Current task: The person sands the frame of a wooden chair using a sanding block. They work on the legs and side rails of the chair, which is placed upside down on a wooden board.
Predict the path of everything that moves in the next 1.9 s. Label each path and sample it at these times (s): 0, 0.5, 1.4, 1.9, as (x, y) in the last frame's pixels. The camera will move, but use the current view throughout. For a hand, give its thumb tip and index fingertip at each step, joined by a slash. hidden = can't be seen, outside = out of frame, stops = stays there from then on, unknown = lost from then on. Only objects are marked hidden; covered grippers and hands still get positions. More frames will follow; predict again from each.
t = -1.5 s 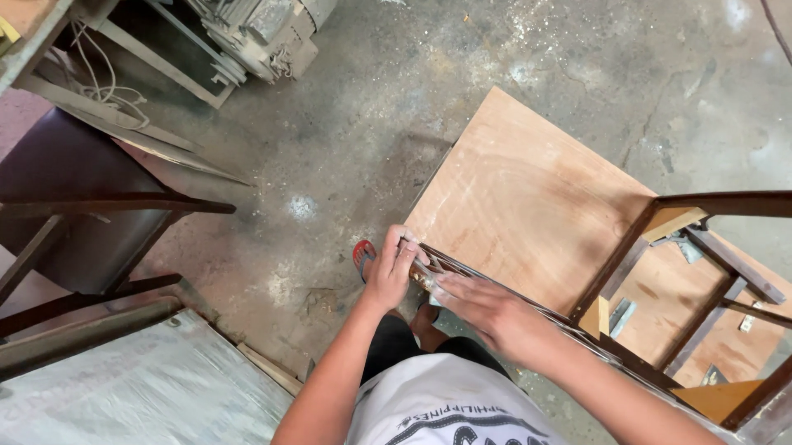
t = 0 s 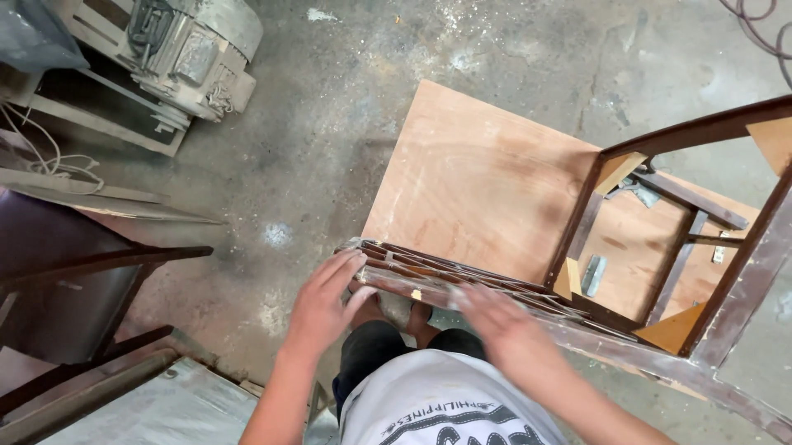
worn gray sanding block: (463, 298) (544, 296) (495, 410) (362, 438)
left hand: (372, 290)/(366, 258) (373, 292)/(361, 258) (388, 275)/(358, 270) (392, 282)/(403, 272)
right hand: (484, 329)/(453, 298) (563, 330)/(538, 288) (490, 416)/(521, 426) (361, 442)/outside

